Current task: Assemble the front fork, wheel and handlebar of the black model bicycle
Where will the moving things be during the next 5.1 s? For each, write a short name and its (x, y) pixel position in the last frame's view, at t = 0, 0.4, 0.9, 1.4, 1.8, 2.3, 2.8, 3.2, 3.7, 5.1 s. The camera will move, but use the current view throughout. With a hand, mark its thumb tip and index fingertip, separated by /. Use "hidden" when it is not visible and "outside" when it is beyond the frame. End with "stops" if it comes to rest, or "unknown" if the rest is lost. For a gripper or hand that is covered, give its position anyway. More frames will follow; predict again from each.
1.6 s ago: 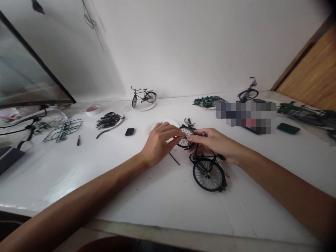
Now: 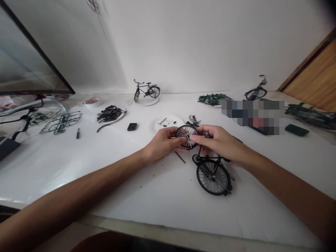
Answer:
left hand: (191, 139)/(190, 137) (189, 139)/(189, 139) (186, 133)/(189, 139) (194, 145)/(197, 135) (193, 144)/(197, 136) (193, 143)/(197, 137) (192, 145)/(195, 142) (192, 145)/(194, 140) (192, 144)/(195, 140) (191, 140)/(195, 140)
right hand: (190, 136)/(192, 138) (190, 139)/(186, 133) (190, 134)/(188, 137) (198, 127)/(196, 131) (197, 128)/(196, 132) (198, 129)/(197, 133) (196, 132)/(196, 136) stops

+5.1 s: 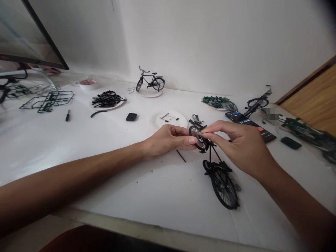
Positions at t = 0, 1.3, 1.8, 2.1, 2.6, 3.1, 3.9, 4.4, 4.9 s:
black model bicycle under assembly: (214, 164) (206, 162) (200, 163) (199, 164) (198, 164) (199, 165) (201, 167) (203, 168) (204, 160)
left hand: (199, 139)/(200, 140) (193, 133)/(193, 135) (191, 131)/(192, 137) (191, 131)/(191, 138) (192, 130)/(191, 137) (192, 131)/(190, 139) (199, 137)/(195, 138) (201, 135)/(198, 138) (203, 133)/(197, 131)
right hand: (204, 133)/(204, 137) (193, 138)/(192, 133) (192, 142)/(188, 140) (193, 143)/(190, 144) (193, 140)/(191, 146) (192, 140)/(190, 146) (193, 140)/(191, 146) (195, 140)/(190, 144) (199, 135)/(205, 119)

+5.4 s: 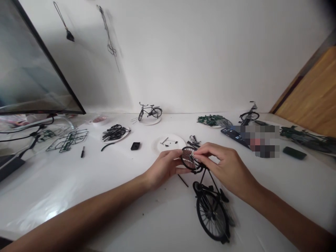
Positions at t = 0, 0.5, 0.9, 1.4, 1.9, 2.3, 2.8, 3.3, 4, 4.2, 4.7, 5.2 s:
black model bicycle under assembly: (205, 188) (205, 188) (205, 189) (207, 192) (206, 195) (202, 189) (202, 195) (207, 161) (194, 165) (192, 165) (190, 162) (194, 157)
left hand: (185, 150)/(194, 157) (192, 164)/(198, 157) (192, 163)/(198, 160) (190, 164)/(197, 164) (190, 163)/(195, 167) (190, 159)/(195, 160) (190, 159)/(191, 162) (184, 169)/(193, 158) (191, 171)/(190, 167) (189, 168)/(188, 167) (186, 164)/(186, 167) (179, 157)/(182, 163)
right hand: (196, 155)/(196, 158) (197, 153)/(197, 156) (198, 154)/(198, 156) (197, 157)/(199, 160) (194, 160)/(197, 166) (195, 153)/(191, 153) (192, 160)/(187, 156) (211, 165)/(209, 166) (200, 171)/(193, 172) (199, 171)/(193, 169) (199, 169)/(194, 169) (206, 172)/(213, 184)

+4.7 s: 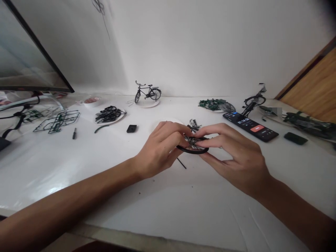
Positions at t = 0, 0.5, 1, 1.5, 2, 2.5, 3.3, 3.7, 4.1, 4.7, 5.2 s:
black model bicycle under assembly: (193, 143) (197, 137) (202, 140) (199, 140) (198, 140) (198, 141) (198, 139) (195, 140) stops
left hand: (188, 146)/(187, 148) (180, 138)/(183, 144) (188, 148)/(186, 151) (188, 136)/(185, 133) (199, 146)/(202, 143) (198, 150)/(200, 143) (194, 142)/(193, 145) (191, 142)/(189, 143) stops
right hand: (201, 150)/(197, 150) (211, 153)/(217, 166) (201, 140)/(195, 141) (197, 144)/(190, 140) (195, 144)/(192, 143) (193, 147)/(192, 145) (194, 144)/(193, 143) (194, 144)/(198, 136) (193, 146)/(191, 137) (191, 147)/(190, 135) (191, 149)/(189, 137)

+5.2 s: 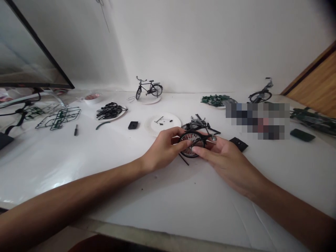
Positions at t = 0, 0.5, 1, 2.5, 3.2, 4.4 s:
left hand: (194, 140)/(191, 141) (195, 141)/(193, 141) (196, 142)/(192, 142) (205, 148)/(197, 142) (198, 143)/(196, 140) (202, 146)/(193, 130)
right hand: (195, 145)/(193, 133) (194, 147)/(189, 138) (195, 147)/(189, 139) (198, 144)/(194, 139) (200, 143)/(196, 142) (197, 143)/(192, 137)

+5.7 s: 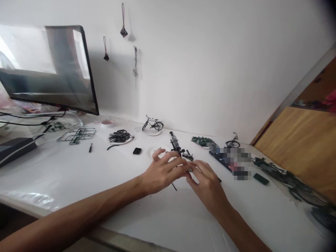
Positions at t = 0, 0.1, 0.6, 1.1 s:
black model bicycle under assembly: (178, 154) (175, 155) (178, 167) (179, 175)
left hand: (182, 170)/(190, 171) (180, 167)/(186, 168) (179, 164)/(181, 165) (174, 155)/(174, 158)
right hand: (190, 172)/(183, 167) (190, 171)/(184, 166) (191, 171)/(189, 166) (195, 173)/(191, 166)

